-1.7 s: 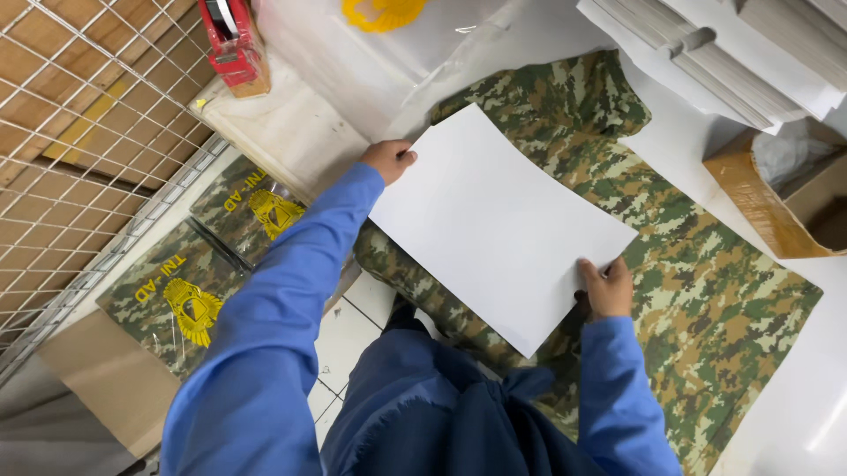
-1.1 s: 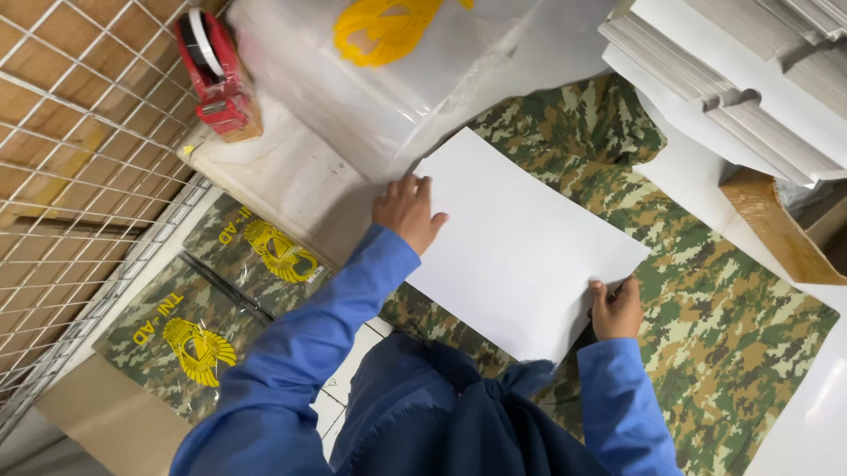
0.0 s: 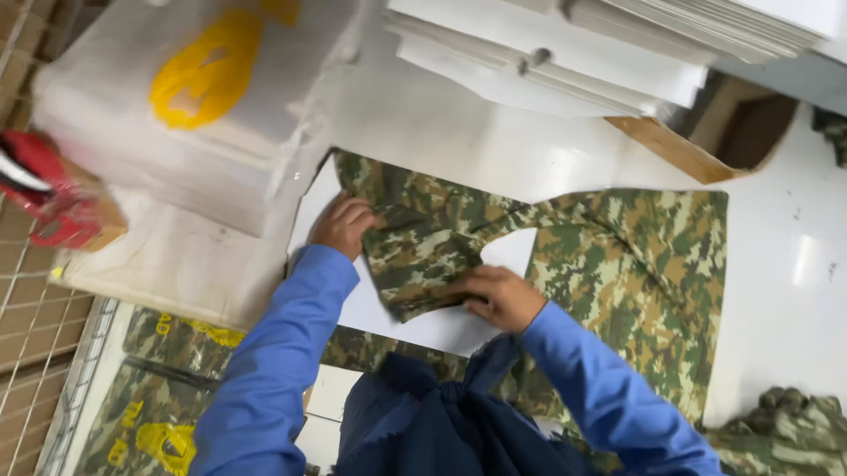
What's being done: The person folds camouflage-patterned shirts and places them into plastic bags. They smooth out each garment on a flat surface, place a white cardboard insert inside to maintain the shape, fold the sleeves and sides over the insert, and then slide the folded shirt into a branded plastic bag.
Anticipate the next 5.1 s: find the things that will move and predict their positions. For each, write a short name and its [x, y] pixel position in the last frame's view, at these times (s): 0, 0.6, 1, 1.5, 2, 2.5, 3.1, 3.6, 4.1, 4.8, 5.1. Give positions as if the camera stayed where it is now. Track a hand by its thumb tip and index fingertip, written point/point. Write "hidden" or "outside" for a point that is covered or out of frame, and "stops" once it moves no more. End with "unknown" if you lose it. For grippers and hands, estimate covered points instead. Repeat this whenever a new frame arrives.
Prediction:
camouflage T-shirt: [529, 278] [501, 301] [513, 289] [539, 278] [528, 261] [534, 251] [497, 244] [476, 254] [519, 256] [540, 271] [533, 274]
left hand: [359, 234]/[376, 224] [341, 238]/[356, 236] [370, 201]/[380, 205] [377, 258]/[381, 226] [372, 395]/[362, 374] [433, 223]/[418, 201] [470, 325]/[471, 296] [473, 300]/[462, 287] [456, 264]/[456, 239] [385, 224]/[378, 217] [398, 228]/[380, 219]
right hand: [479, 304]/[465, 291] [706, 355]/[705, 325] [650, 253]/[676, 233] [451, 294]/[424, 300] [452, 293]/[414, 307] [501, 299]/[485, 286] [630, 427]/[667, 449] [718, 374]/[727, 377] [729, 338]/[761, 342] [390, 207]/[405, 208] [612, 131]/[632, 121]

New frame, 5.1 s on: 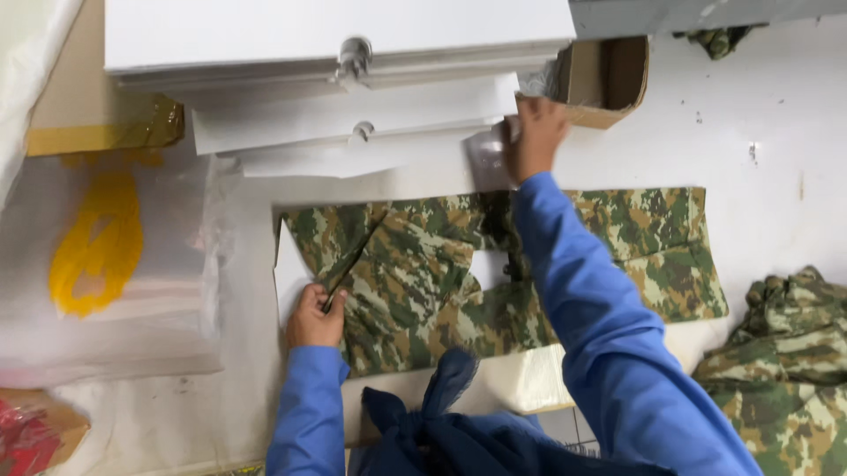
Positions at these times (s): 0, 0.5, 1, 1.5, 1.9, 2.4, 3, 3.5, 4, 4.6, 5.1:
camouflage T-shirt: [496, 271] [499, 266] [483, 288] [455, 300] [457, 285] [451, 284] [499, 301] [418, 328] [423, 313] [409, 345] [474, 339]
white cardboard insert: [390, 282] [390, 282] [390, 282] [390, 282] [390, 282] [390, 282] [408, 274] [411, 292] [420, 286] [404, 295] hidden
small clear clip: hidden hidden [342, 298] [332, 296] [324, 294] [289, 290] hidden hidden hidden hidden hidden
left hand: [344, 299]/[324, 297] [343, 299]/[327, 303] [343, 297]/[324, 289] [334, 304]/[324, 297] [335, 304]/[319, 289] [397, 307]/[350, 258] [514, 357]/[531, 333] [347, 331]/[340, 310] [342, 249]/[330, 249] [318, 284]/[288, 282] [561, 417]/[576, 409]
right hand: [491, 130]/[503, 114] [560, 85]/[571, 92] [359, 296]/[361, 295] [299, 306]/[313, 305] [320, 290]/[324, 299] [599, 248]/[624, 233] [584, 260]/[582, 213] [471, 220]/[472, 208] [452, 202]/[463, 196] [465, 226]/[474, 199] [586, 278]/[587, 285]

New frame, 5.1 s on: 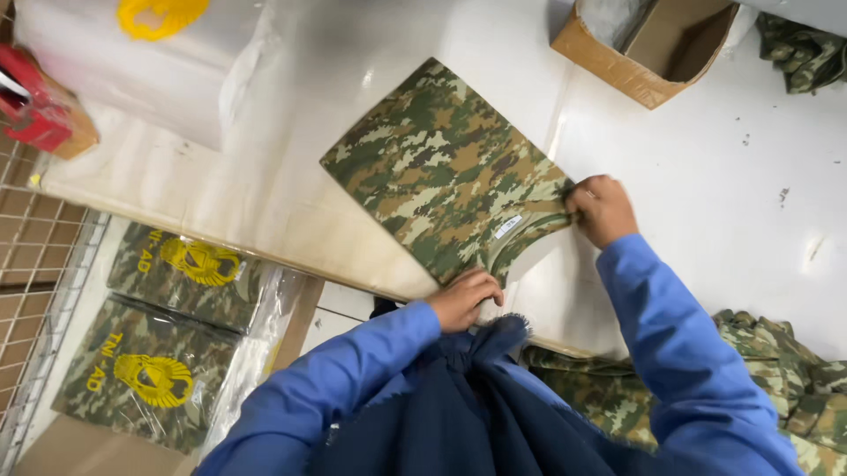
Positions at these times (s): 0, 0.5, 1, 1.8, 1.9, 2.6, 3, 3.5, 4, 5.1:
camouflage T-shirt: [447, 178] [452, 170] [452, 170] [452, 170] [452, 170] [452, 170] [452, 170] [452, 170] [513, 223] [472, 188]
clear plastic bag with yellow logo: [152, 40] [152, 40] [181, 23] [331, 46] [332, 38] [370, 63] [379, 66] [386, 45] [377, 58] [377, 54]
left hand: [491, 313]/[508, 308] [455, 269]/[475, 253] [203, 60]/[195, 70] [368, 42]/[366, 53] [367, 53]/[361, 60] [388, 159]/[380, 158] [378, 146]/[376, 145] [328, 72]/[322, 64] [383, 141]/[399, 131] [354, 158]/[330, 158]
right hand: [573, 209]/[571, 208] [440, 186]/[456, 149] [460, 205]/[477, 168] [379, 137]/[376, 134] [389, 135]/[388, 137] [426, 146]/[422, 150] [384, 152]/[394, 168] [370, 158]/[383, 146] [566, 167]/[567, 167] [377, 212]/[370, 173]

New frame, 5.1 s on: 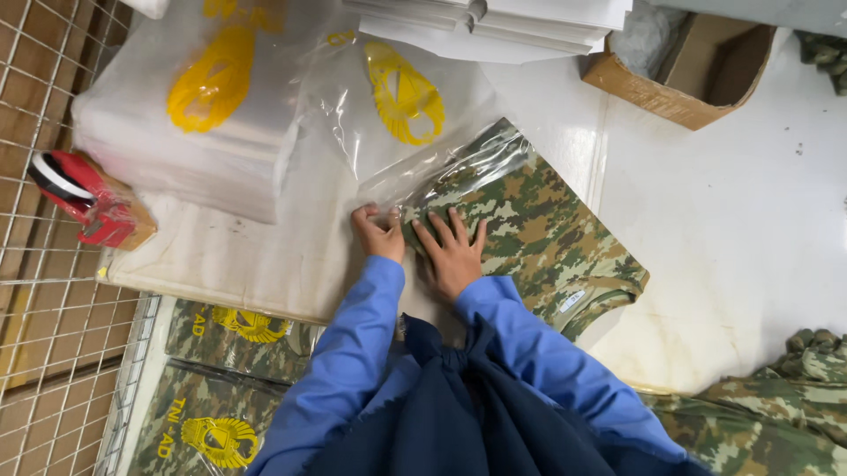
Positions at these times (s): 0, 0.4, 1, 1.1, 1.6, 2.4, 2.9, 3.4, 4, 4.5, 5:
camouflage T-shirt: [523, 231] [519, 213] [460, 239] [460, 239] [460, 239] [450, 273] [202, 434] [206, 430] [207, 402] stops
clear plastic bag with yellow logo: [410, 108] [401, 110] [444, 95] [464, 112] [461, 234] [453, 272] [215, 427] [214, 427] [207, 405] stops
left hand: [394, 208]/[371, 212] [405, 224]/[394, 234] [383, 151]/[381, 153] [394, 172]/[392, 175] [393, 353]/[386, 360] [409, 374]/[409, 377] outside [294, 443]/[271, 423] [319, 414]/[314, 392] [486, 371]/[485, 348] outside
right hand: [425, 261]/[417, 226] [414, 244]/[408, 219] [529, 156]/[542, 159] [539, 193]/[551, 196] [540, 358]/[553, 365] [535, 354]/[532, 314] [305, 417]/[273, 382] [277, 400]/[264, 398] [534, 441]/[528, 429] outside outside

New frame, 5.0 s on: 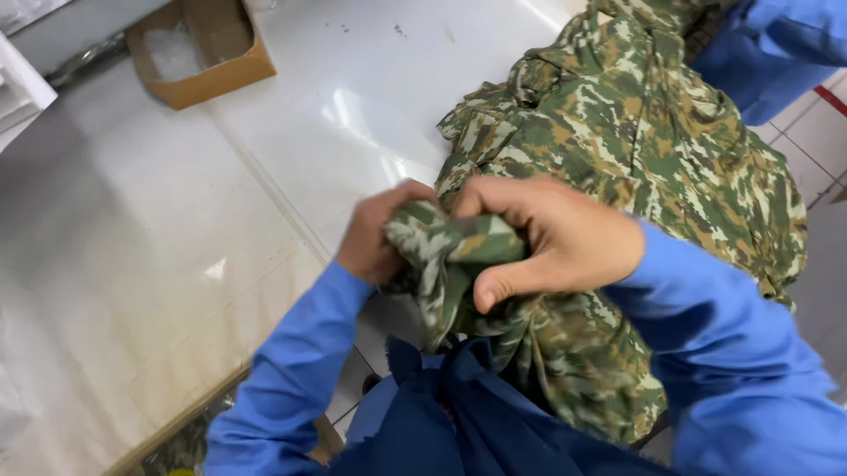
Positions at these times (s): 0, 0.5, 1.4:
camouflage T-shirt: [529, 291] [279, 439] [239, 280]
right hand: [485, 245]/[469, 211] [489, 217]/[478, 226] [402, 264]/[397, 237]

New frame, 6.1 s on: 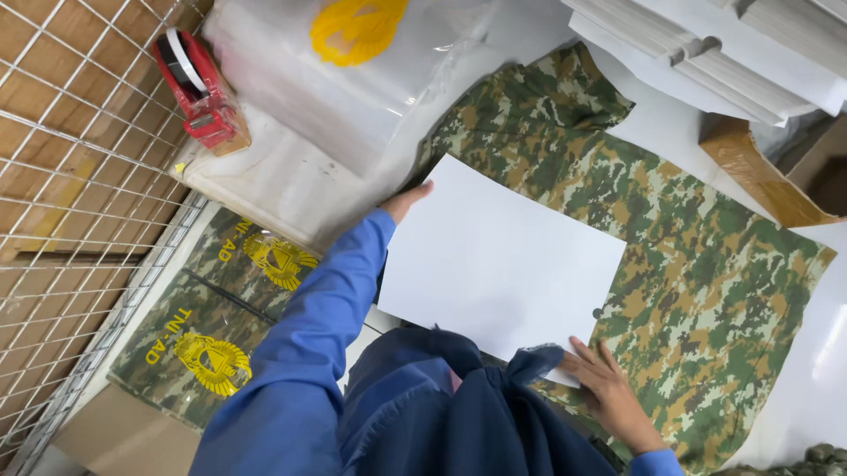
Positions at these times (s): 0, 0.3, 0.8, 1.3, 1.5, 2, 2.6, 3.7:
camouflage T-shirt: [635, 271] [635, 271] [635, 271] [635, 271] [640, 264] [602, 295] [559, 306] [596, 299]
white cardboard insert: [500, 264] [513, 244] [501, 236] [492, 246] stops
left hand: [427, 187]/[434, 191] [463, 182]/[452, 163] [433, 174]/[429, 146] [477, 210]/[469, 163] [483, 208]/[471, 157] [454, 192]/[463, 152] [447, 198]/[448, 200] [464, 196]/[478, 172]
right hand: [580, 391]/[560, 370] [608, 281]/[629, 279] [582, 262]/[607, 261] [591, 175]/[634, 144] [566, 89]/[589, 97] [504, 298]/[496, 281] [777, 266]/[776, 254] [504, 285]/[483, 280]

